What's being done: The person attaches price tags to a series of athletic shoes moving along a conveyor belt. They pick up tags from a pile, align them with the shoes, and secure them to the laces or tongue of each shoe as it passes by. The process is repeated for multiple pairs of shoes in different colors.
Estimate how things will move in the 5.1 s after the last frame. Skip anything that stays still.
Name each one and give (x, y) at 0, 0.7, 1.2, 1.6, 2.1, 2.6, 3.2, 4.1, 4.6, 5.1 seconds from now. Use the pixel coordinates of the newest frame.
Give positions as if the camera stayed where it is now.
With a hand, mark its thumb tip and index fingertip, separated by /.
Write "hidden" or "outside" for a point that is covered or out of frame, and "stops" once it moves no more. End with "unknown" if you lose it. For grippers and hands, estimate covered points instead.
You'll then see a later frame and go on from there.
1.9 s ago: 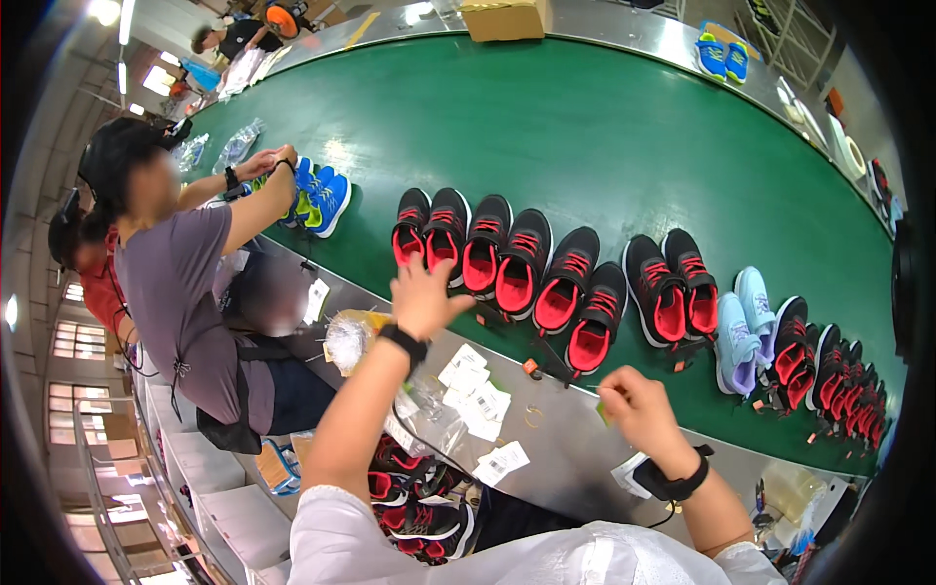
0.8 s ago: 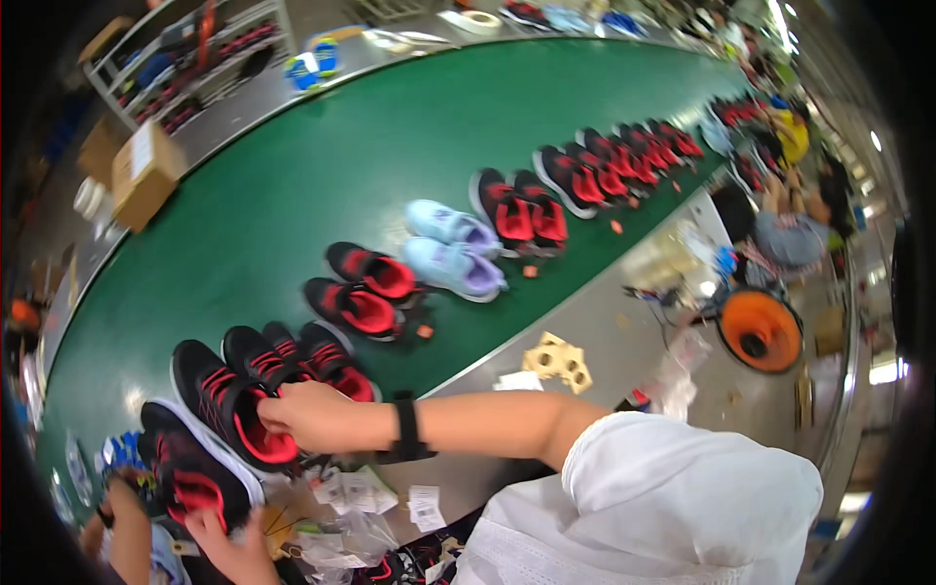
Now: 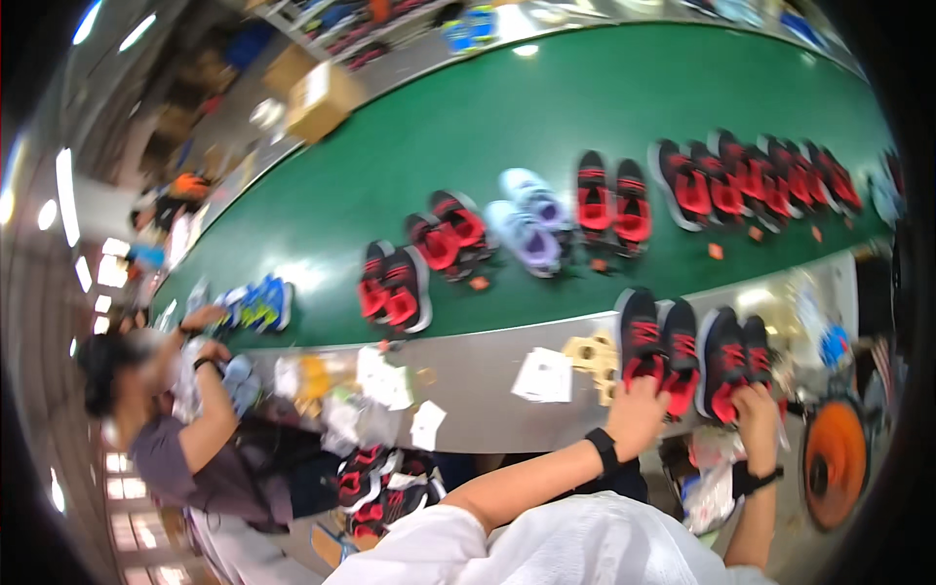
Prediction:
pair of black and red sneakers: (734, 363) (802, 354) stops
pair of black and red sneakers: (657, 351) (750, 332) stops
white barcode tag set: hidden (443, 295) (438, 303) (424, 291) (406, 277) (404, 277) (399, 274) stops
left hand: (657, 425)/(661, 399) (411, 284)/(414, 285) (396, 287)/(395, 284) (397, 286)/(395, 284) (390, 281)/(393, 277) (394, 287)/(392, 283) (394, 288)/(393, 283) (408, 294)/(399, 275) (633, 381)/(612, 369) (610, 383)/(605, 383)
right hand: (740, 402)/(740, 401) (432, 284)/(436, 284) (409, 289)/(412, 292) (404, 275)/(409, 275) (413, 275)/(405, 268) (411, 275)/(410, 274) (407, 283)/(408, 280) (430, 278)/(430, 257) (680, 405)/(695, 372) (663, 360)/(684, 346)

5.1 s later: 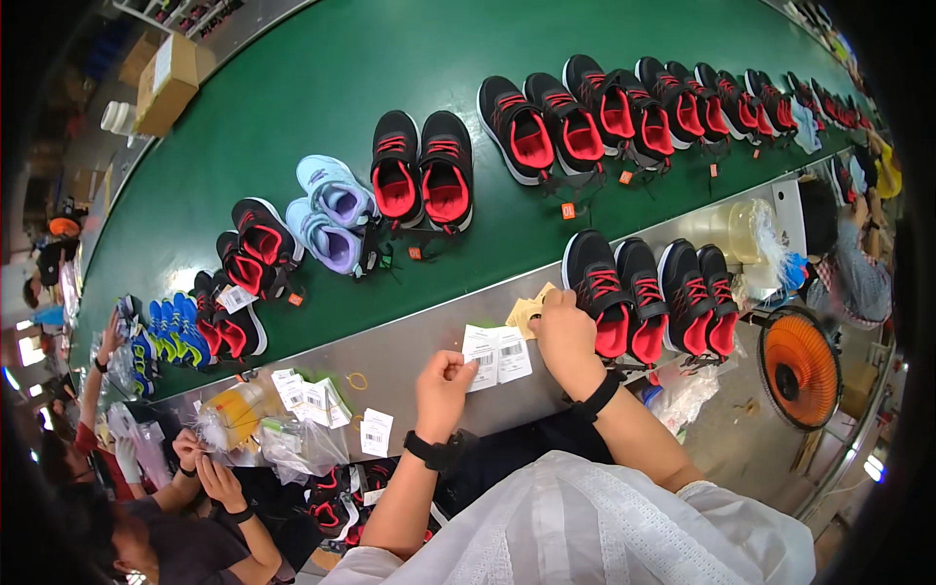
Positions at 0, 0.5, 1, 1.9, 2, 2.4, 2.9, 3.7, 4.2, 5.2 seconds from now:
white barcode tag set: (481, 358) (559, 378) (614, 353) (639, 330) (630, 335) (600, 322) (534, 315) (217, 272) hidden hidden
brown cardboard tag: (538, 310) (562, 336) hidden hidden hidden hidden hidden hidden hidden hidden
left hand: (474, 364)/(468, 364) (542, 374)/(539, 362) (605, 353)/(600, 344) (631, 333)/(626, 324) (622, 335)/(617, 323) (592, 328)/(579, 313) (535, 339)/(522, 323) (234, 275)/(222, 267) (186, 215)/(186, 219) (243, 238)/(239, 241)
right hand: (531, 324)/(553, 306) (567, 340)/(572, 337) (739, 301)/(736, 295) (828, 248)/(825, 253) (851, 246)/(849, 255) (633, 319)/(636, 308) (549, 314)/(549, 306) (167, 259)/(233, 250) (218, 146)/(221, 150) (247, 229)/(250, 229)

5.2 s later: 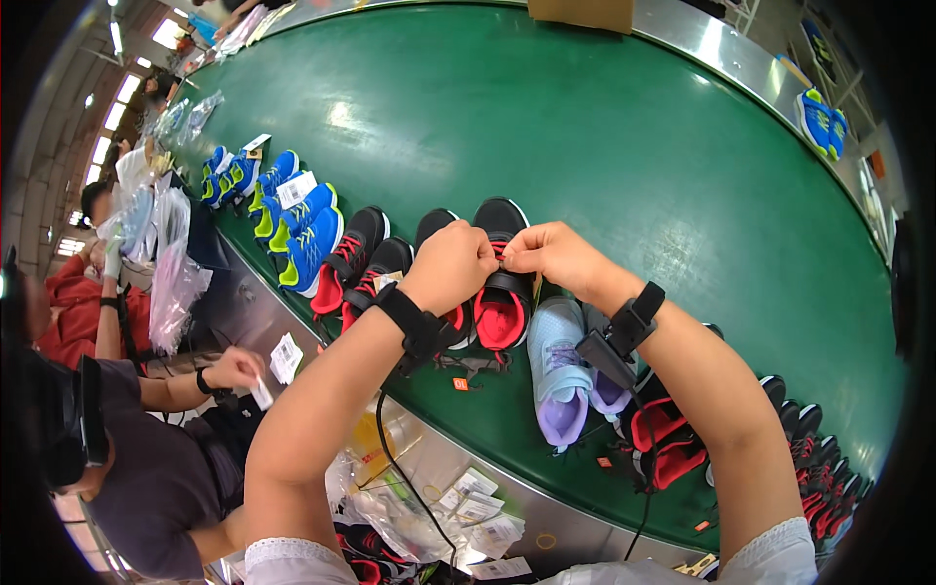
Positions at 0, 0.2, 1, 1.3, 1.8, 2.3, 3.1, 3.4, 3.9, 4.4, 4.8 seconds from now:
white barcode tag set: hidden hidden (522, 251) (521, 254) (517, 242) (515, 241) (508, 227) stops
white barcode tag set: hidden hidden hidden hidden hidden hidden (664, 574) (656, 571) outside outside outside
left hand: (488, 261)/(479, 257) (493, 262)/(483, 262) (497, 240)/(494, 240) (502, 248)/(501, 245) (506, 257)/(503, 255) (500, 264)/(498, 245) outside/(654, 567) (655, 563)/(667, 549) outside/(686, 578) outside outside
right hand: (506, 263)/(510, 268) (510, 260)/(512, 266) (525, 231)/(523, 219) (519, 238)/(516, 235) (520, 253)/(519, 249) (520, 269)/(522, 267) outside (687, 573)/(700, 566) outside/(714, 584) outside outside

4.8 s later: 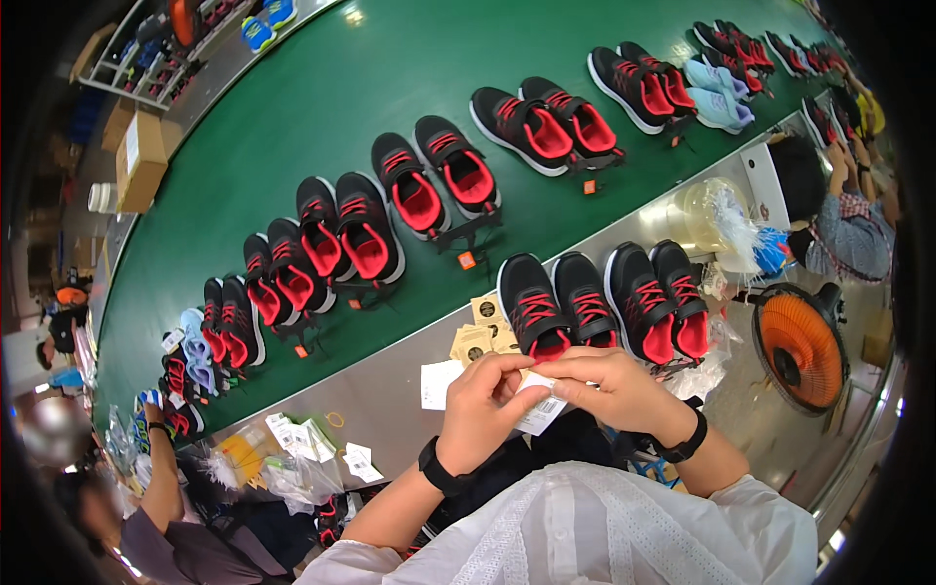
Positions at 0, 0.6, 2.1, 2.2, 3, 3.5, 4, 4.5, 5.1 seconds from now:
white barcode tag set: (540, 404) (617, 377) (615, 355) (613, 356) (538, 419) (465, 446) (334, 445) (179, 250) (268, 304)
left hand: (539, 389)/(526, 362) (608, 364)/(607, 356) (605, 349)/(592, 338) (601, 351)/(587, 341) (450, 440)/(430, 432) (426, 429)/(417, 417) (329, 435)/(320, 437) (118, 305)/(131, 298) (231, 322)/(232, 322)
right hand: (558, 387)/(538, 367) (757, 325)/(760, 320) (644, 343)/(647, 343) (639, 344)/(643, 344) (535, 396)/(549, 376) (460, 431)/(466, 413) (331, 450)/(327, 416) (154, 262)/(159, 258) (236, 302)/(242, 304)

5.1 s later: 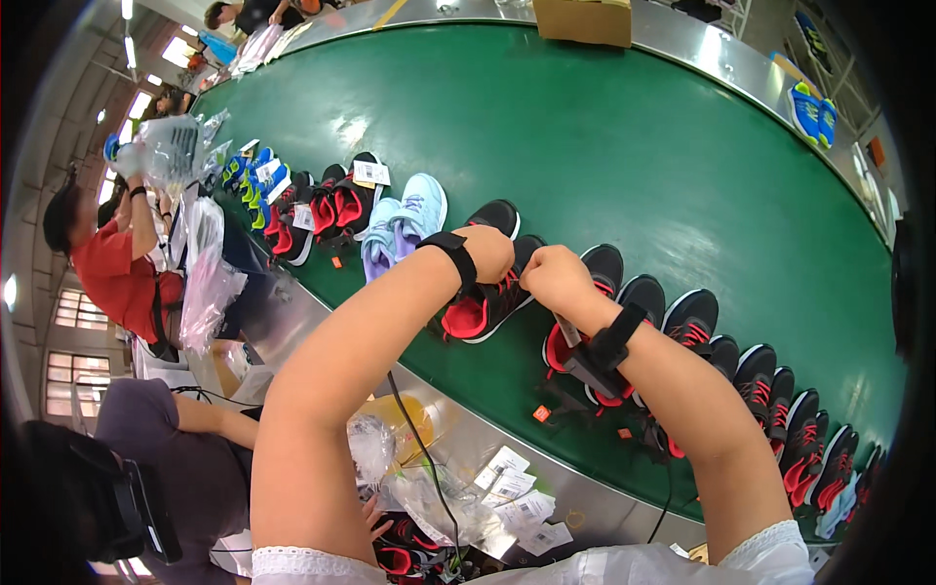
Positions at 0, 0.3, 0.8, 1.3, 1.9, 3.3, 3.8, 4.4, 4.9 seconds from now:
white barcode tag set: (567, 331) (538, 337) (529, 312) (518, 283) (520, 281) (506, 278) (639, 406) (787, 581) (787, 581)
left hand: (489, 273)/(487, 272) (484, 272)/(491, 266) (494, 264)/(486, 261) (485, 251)/(484, 249) (494, 274)/(494, 270) (494, 276)/(486, 243) (721, 368)/(699, 335) (686, 570)/(686, 554) (680, 561)/(675, 561)
right hand: (530, 276)/(528, 281) (506, 277)/(505, 280) (500, 259)/(500, 274) (527, 228)/(510, 234) (511, 256)/(511, 247) (507, 269)/(508, 259) (882, 394)/(867, 381) outside/(723, 584) (728, 557)/(732, 548)

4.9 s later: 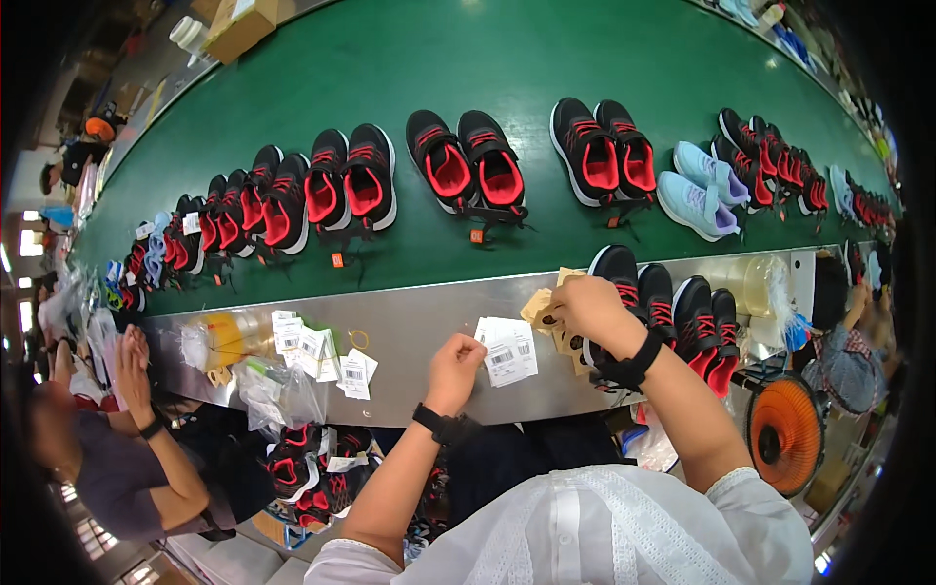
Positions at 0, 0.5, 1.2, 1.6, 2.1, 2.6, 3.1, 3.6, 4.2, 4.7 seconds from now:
white barcode tag set: (502, 355) (493, 365) (606, 371) (680, 364) (668, 355) (654, 344) (636, 332) (636, 309) (667, 294) (668, 306)
brown cardboard tag: (547, 316) (573, 352) (632, 337) hidden hidden hidden hidden hidden hidden hidden
left hand: (482, 349)/(478, 352) (473, 350)/(469, 346) (603, 359)/(596, 343) (689, 354)/(687, 350) (772, 327)/(778, 318) (780, 334)/(777, 331) (635, 319)/(627, 298) (630, 321)/(619, 315) (662, 305)/(657, 299) (669, 316)/(662, 309)
right hand: (558, 317)/(559, 305) (582, 347)/(574, 332) (629, 358)/(628, 334) (785, 379)/(789, 375) (807, 349)/(811, 333) (841, 366)/(837, 351) (676, 319)/(683, 313) (660, 317)/(676, 318) (690, 303)/(706, 307) (694, 315)/(710, 317)

